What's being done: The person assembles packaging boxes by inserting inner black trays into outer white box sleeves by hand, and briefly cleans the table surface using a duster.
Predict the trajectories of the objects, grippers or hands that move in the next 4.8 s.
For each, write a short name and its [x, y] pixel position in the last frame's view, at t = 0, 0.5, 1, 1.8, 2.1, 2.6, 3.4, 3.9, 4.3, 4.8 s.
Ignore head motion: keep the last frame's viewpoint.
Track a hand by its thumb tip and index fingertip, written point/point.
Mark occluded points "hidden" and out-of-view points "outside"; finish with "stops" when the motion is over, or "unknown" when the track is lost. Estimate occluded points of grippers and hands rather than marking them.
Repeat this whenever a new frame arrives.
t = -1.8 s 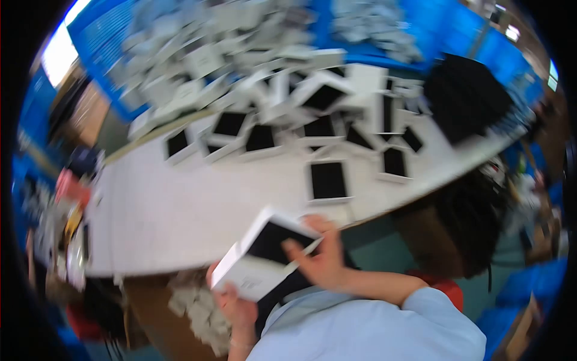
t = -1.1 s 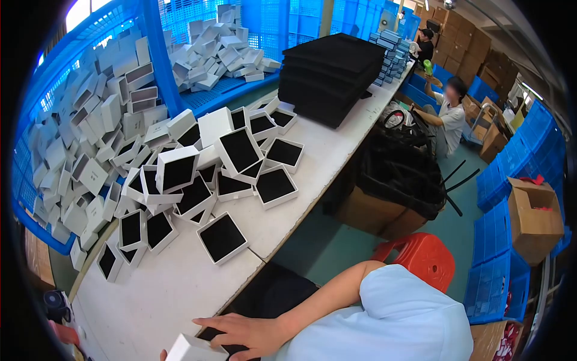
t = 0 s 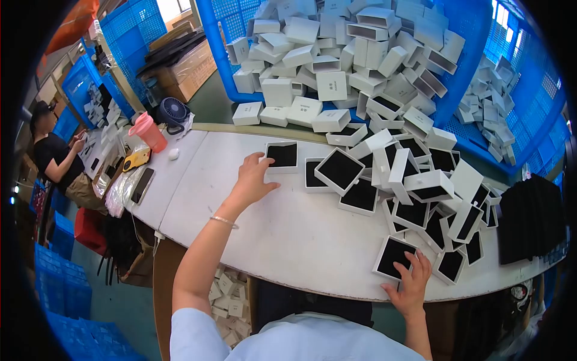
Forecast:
black-lined white tray: [282, 155] [349, 249] [366, 261] [381, 215] [380, 243] [351, 283] hidden hidden hidden hidden
white box sleeve: [247, 114] [247, 114] [250, 114] [308, 215] [303, 239] [304, 270] [189, 298] hidden hidden hidden
white box sleeve: [305, 112] [305, 112] [305, 112] [305, 112] [305, 112] [305, 112] [305, 112] [300, 110] [278, 94] [291, 135]
left hand: [274, 184]/[270, 164] [305, 262]/[312, 258] [250, 106]/[233, 109] [291, 217]/[296, 196] [289, 258]/[280, 224] [287, 280]/[281, 243] [178, 293]/[168, 284] [237, 176]/[239, 170] [262, 99]/[247, 89] [277, 111]/[285, 129]
right hand: [383, 283]/[398, 266] [396, 269]/[392, 234] [369, 252]/[370, 230] [393, 223]/[418, 199] [385, 254]/[422, 229] [357, 291]/[388, 255] [332, 151]/[334, 128] [305, 123]/[298, 91] [278, 106]/[285, 63] [300, 144]/[296, 85]

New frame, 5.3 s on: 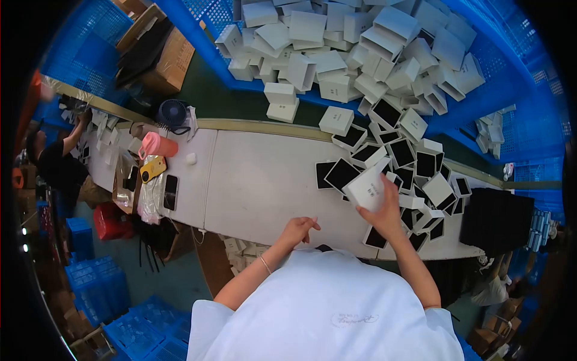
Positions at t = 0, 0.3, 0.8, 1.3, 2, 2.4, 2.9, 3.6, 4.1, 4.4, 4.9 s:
white box sleeve: [368, 188] [399, 116] [408, 116] stops
gray fluffy duster: hidden hidden hidden [175, 2] [175, 2] [175, 2] [175, 2] [172, 4] [127, 18] [137, 13] [134, 12]
black-lined white tray: [325, 175] [325, 175] [325, 173] [356, 187] stops
black-lined white tray: [342, 175] [342, 175] [347, 164] hidden hidden hidden hidden hidden hidden hidden hidden
left hand: [315, 219]/[315, 227] [298, 229]/[295, 218] [307, 207]/[304, 201] [245, 184]/[244, 183] [192, 103]/[191, 104] [147, 34]/[146, 35] [112, 76]/[111, 75] [117, 66]/[116, 68] [86, 61]/[85, 62] [101, 57]/[100, 59] [104, 58]/[102, 63]
right hand: [360, 208]/[382, 173] [384, 133]/[401, 111] [330, 189]/[321, 160] [336, 144]/[346, 115] [364, 84]/[385, 64] [325, 121]/[319, 94] [331, 108]/[339, 96] [335, 108]/[336, 90] [306, 97]/[309, 82] [276, 93]/[275, 79] [302, 108]/[305, 88]

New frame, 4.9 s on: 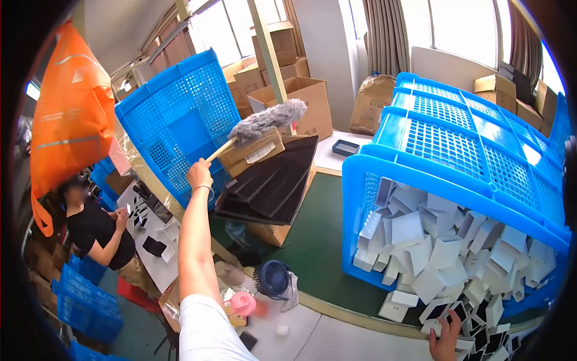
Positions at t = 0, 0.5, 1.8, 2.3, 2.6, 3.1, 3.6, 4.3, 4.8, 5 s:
gray fluffy duster: [258, 125] [318, 258] [337, 352] outside outside outside hidden hidden hidden hidden
left hand: [207, 162]/[203, 166] outside [274, 319]/[275, 306] [282, 344]/[280, 334] [320, 354]/[318, 354] outside outside outside outside outside
right hand: [433, 330]/[442, 315] [369, 360]/[366, 351] outside outside unknown

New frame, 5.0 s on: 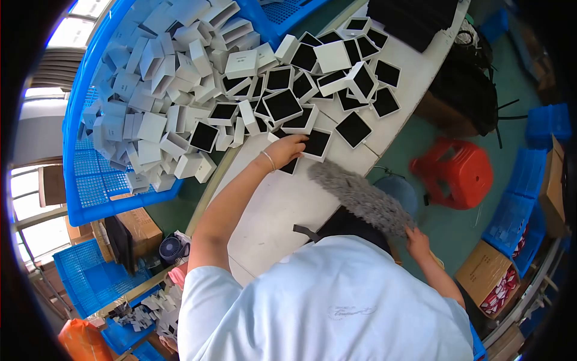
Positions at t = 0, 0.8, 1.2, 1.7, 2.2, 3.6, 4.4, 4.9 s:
gray fluffy duster: [370, 204] [466, 175] [291, 30] [180, 260] [126, 218] [145, 220] stops
black-lined white tray: [316, 143] [323, 157] [313, 165] [314, 163] [314, 163] [281, 187] [233, 147] [251, 139]
white box sleeve: [188, 166] [188, 166] [188, 166] [188, 166] [188, 166] [188, 166] [217, 190] [237, 197]
left hand: [301, 156]/[297, 151] [318, 183]/[316, 180] [299, 217]/[288, 202] [259, 268]/[265, 269] [162, 234]/[159, 234] [272, 208]/[252, 170] [215, 199]/[219, 185] [249, 217]/[251, 194]
right hand: [409, 240]/[403, 227] [456, 213]/[458, 208] [341, 161]/[337, 152] [247, 256]/[227, 236] [330, 173]/[328, 162] [276, 180]/[263, 162] [226, 149]/[229, 116] [247, 142]/[254, 122]

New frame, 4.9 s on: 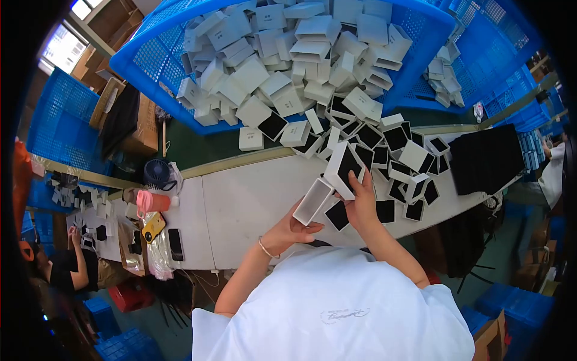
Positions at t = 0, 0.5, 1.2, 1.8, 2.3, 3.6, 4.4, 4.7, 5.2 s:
black-lined white tray: [345, 169] [351, 174] [334, 215] hidden hidden hidden hidden hidden hidden
white box sleeve: [313, 201] [313, 207] [301, 213] [262, 238] [251, 236] stops
white box sleeve: [295, 134] [295, 134] [295, 134] [295, 133] [291, 141] [318, 219] [320, 217] [318, 213] [316, 222]
black-lined white tray: hidden hidden [337, 183] [322, 186] [311, 188] [364, 217] [358, 204] [353, 206] [350, 229]
left hand: [311, 223]/[316, 205] [303, 213]/[295, 199] [295, 203]/[288, 190] [255, 236]/[245, 231] [278, 171]/[268, 167] [318, 230]/[306, 209] [320, 197]/[321, 195] [318, 190]/[319, 194] [325, 203]/[324, 204]
right hand: [352, 172]/[358, 160] [361, 176]/[376, 158] [335, 215]/[345, 189] [296, 162]/[306, 138] [319, 203]/[321, 195] [379, 223]/[376, 220] [372, 209]/[369, 206] [367, 213]/[364, 212] [365, 234]/[368, 235]

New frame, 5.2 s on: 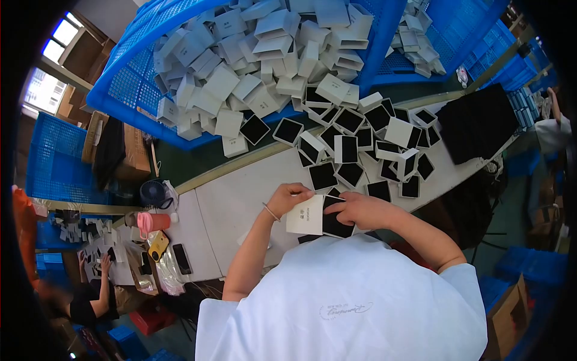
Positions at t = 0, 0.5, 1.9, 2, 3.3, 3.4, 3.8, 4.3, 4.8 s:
white box sleeve: [305, 216] [293, 213] [303, 224] [300, 223] [250, 238] stops
black-lined white tray: [334, 193] [334, 193] [334, 193] [334, 193] [331, 202] [331, 200] [339, 220] [357, 205] [349, 184]
white box sleeve: [234, 145] [234, 145] [234, 145] [234, 145] [234, 145] [234, 145] [234, 143] [262, 191] [302, 209]
left hand: [311, 195]/[311, 196] [298, 190]/[300, 195] [314, 199]/[309, 203] [309, 197]/[303, 201] [244, 212]/[237, 208] [237, 181]/[225, 176] [247, 150]/[218, 143] [266, 212]/[234, 187] [299, 234]/[280, 197]
right hand: [354, 220]/[357, 221] [352, 214]/[348, 214] [355, 179]/[337, 169] [345, 179]/[331, 171] [328, 214]/[338, 186] [327, 214]/[337, 184] [332, 224]/[347, 202] [364, 225]/[360, 209] [351, 188]/[368, 165]

